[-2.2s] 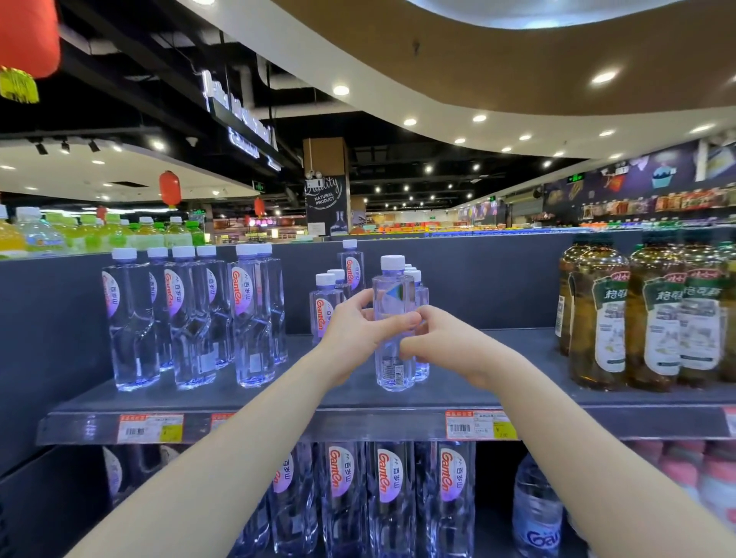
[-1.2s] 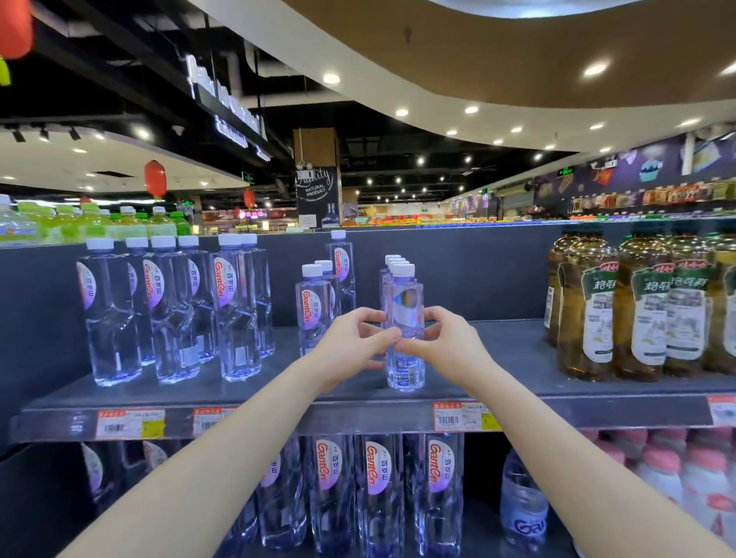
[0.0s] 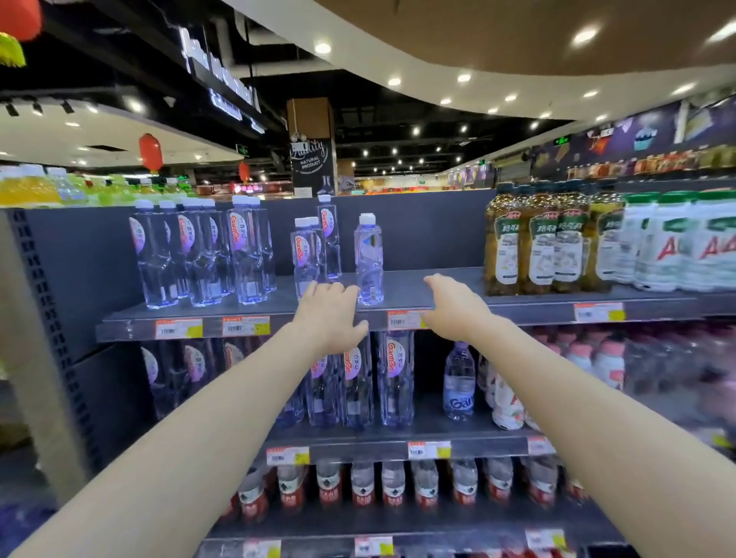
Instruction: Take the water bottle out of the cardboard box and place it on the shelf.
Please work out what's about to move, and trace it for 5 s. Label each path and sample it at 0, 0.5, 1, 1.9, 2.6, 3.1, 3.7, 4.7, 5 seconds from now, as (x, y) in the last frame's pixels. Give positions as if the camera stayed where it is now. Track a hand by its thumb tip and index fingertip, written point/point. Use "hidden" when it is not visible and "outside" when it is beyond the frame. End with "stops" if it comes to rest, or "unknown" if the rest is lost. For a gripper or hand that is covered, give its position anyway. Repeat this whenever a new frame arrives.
left hand: (365, 321)/(351, 295) (521, 454)/(491, 393) outside outside outside outside outside outside outside
right hand: (430, 312)/(429, 281) (626, 473)/(603, 400) outside outside outside outside outside outside outside

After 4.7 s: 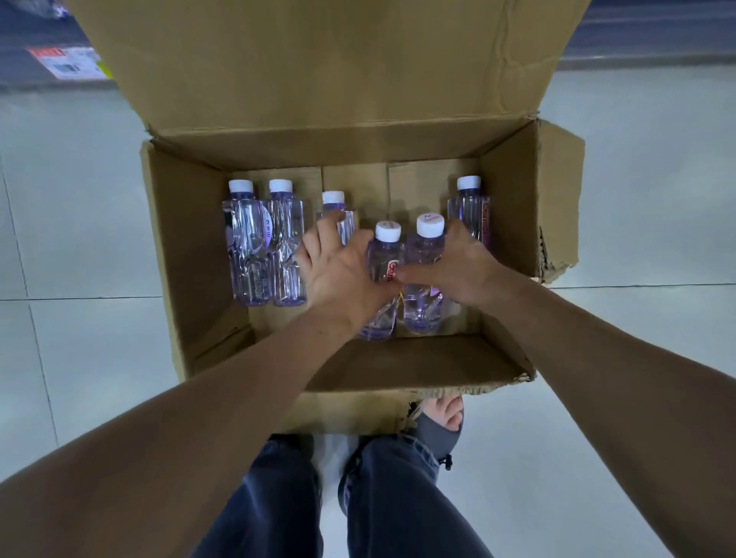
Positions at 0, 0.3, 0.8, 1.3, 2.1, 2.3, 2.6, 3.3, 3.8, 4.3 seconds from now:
small clear water bottle with white cap: (383, 281) (375, 289) (232, 243) hidden hidden hidden hidden hidden hidden hidden
small clear water bottle with white cap: (424, 274) (417, 292) (405, 264) hidden hidden hidden hidden hidden hidden hidden
left hand: (406, 279)/(373, 239) (397, 294)/(370, 255) (268, 283)/(205, 179) unknown
right hand: (386, 280)/(421, 253) (409, 312)/(418, 265) (346, 296)/(412, 190) unknown

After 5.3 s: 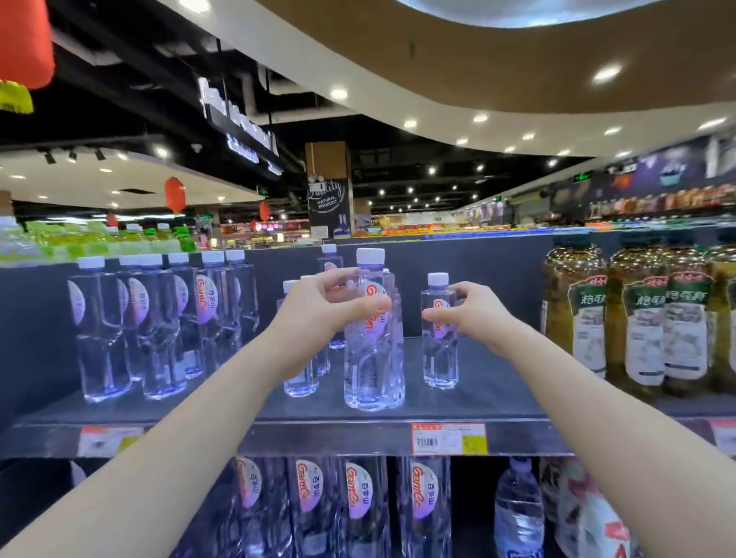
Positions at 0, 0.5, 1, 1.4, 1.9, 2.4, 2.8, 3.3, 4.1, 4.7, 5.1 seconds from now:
small clear water bottle with white cap: (370, 330) (365, 321) (369, 320) (370, 327) (377, 329) (454, 322) (463, 338) (448, 341) (427, 325) stops
small clear water bottle with white cap: (439, 331) (419, 315) (415, 308) (415, 308) (422, 316) stops
left hand: (387, 304)/(370, 272) (386, 290)/(362, 263) (385, 294)/(369, 269) (383, 300)/(373, 272) (386, 308)/(383, 279) (468, 302)/(458, 273) (482, 318)/(474, 291) (468, 281)/(440, 256) (408, 298)/(394, 263) (388, 335)/(378, 289) (384, 370)/(377, 326)
right hand: (422, 317)/(435, 302) (408, 305)/(423, 283) (403, 304)/(420, 281) (404, 303)/(418, 282) (405, 301)/(433, 278) (452, 285)/(448, 279) (467, 343)/(448, 301) (443, 333)/(439, 307) (418, 323)/(417, 301) (416, 321)/(416, 300) (431, 325)/(458, 313)

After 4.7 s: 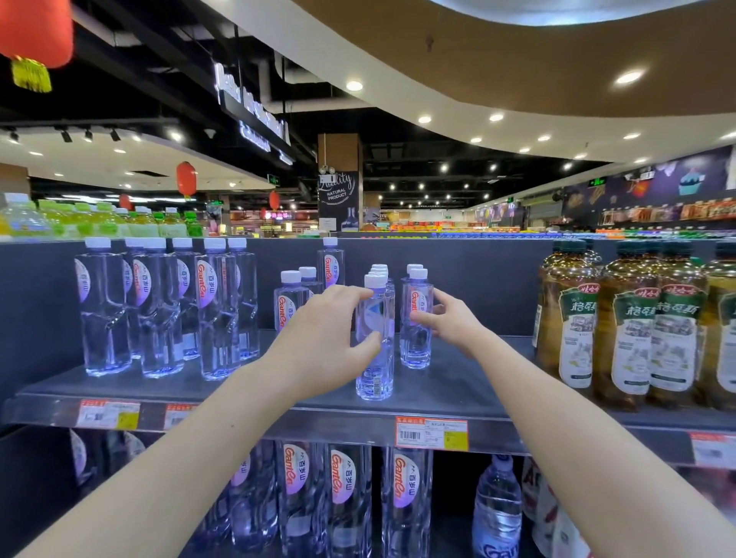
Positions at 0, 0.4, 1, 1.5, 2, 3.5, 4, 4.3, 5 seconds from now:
left hand: (377, 329)/(371, 284) (370, 363)/(368, 320) (489, 482)/(460, 411) outside outside outside outside outside outside
right hand: (410, 318)/(411, 297) (424, 323)/(452, 312) (576, 448)/(560, 394) outside unknown

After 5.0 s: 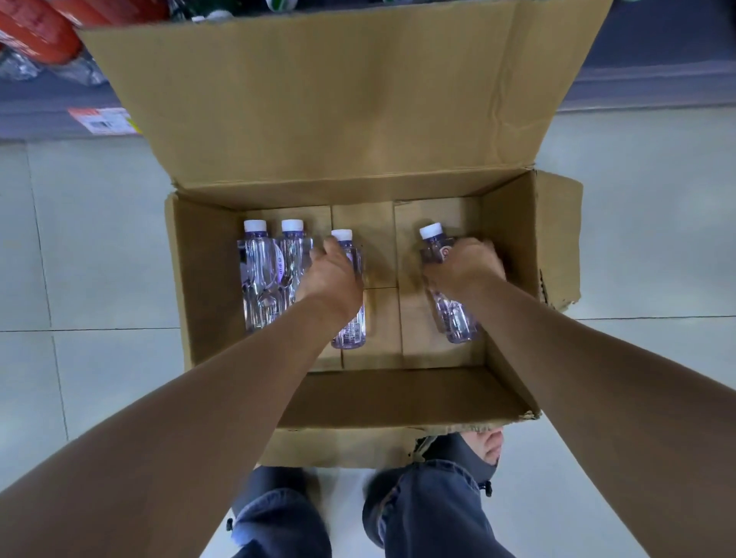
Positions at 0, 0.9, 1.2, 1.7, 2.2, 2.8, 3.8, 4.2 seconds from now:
small clear water bottle with white cap: (348, 291) (362, 281) (335, 271) hidden hidden hidden hidden hidden
small clear water bottle with white cap: (447, 283) (432, 294) (437, 281) hidden hidden hidden hidden hidden
left hand: (355, 274)/(325, 242) (380, 291)/(350, 253) (365, 297)/(323, 223) unknown
right hand: (428, 258)/(460, 255) (401, 290)/(435, 257) (390, 286)/(443, 233) unknown

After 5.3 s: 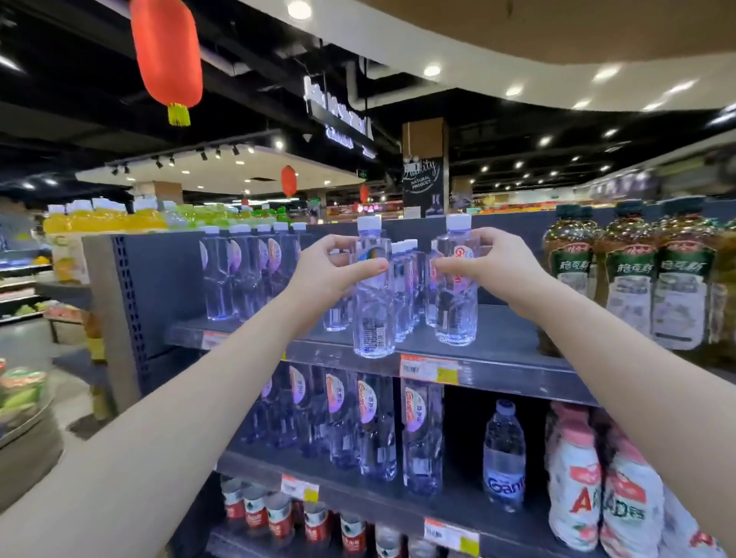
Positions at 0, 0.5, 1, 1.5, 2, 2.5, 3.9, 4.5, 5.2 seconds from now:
small clear water bottle with white cap: (373, 288) (350, 280) (350, 279) (354, 276) (360, 283) (415, 283) (433, 296) stops
small clear water bottle with white cap: (457, 281) (434, 287) (430, 294) (429, 291) (431, 289) hidden (422, 289) stops
left hand: (387, 263)/(362, 242) (362, 259)/(354, 238) (362, 257)/(352, 236) (365, 257)/(355, 235) (368, 265)/(359, 243) (420, 265)/(408, 238) (372, 266)/(370, 256) (370, 283)/(369, 273) (377, 326)/(376, 308)
right hand: (434, 262)/(456, 240) (408, 273)/(440, 259) (411, 277)/(442, 260) (420, 288)/(437, 267) (423, 286)/(436, 268) (432, 281)/(427, 268) (421, 293)/(434, 282) (419, 294)/(433, 286) (423, 303)/(460, 284)

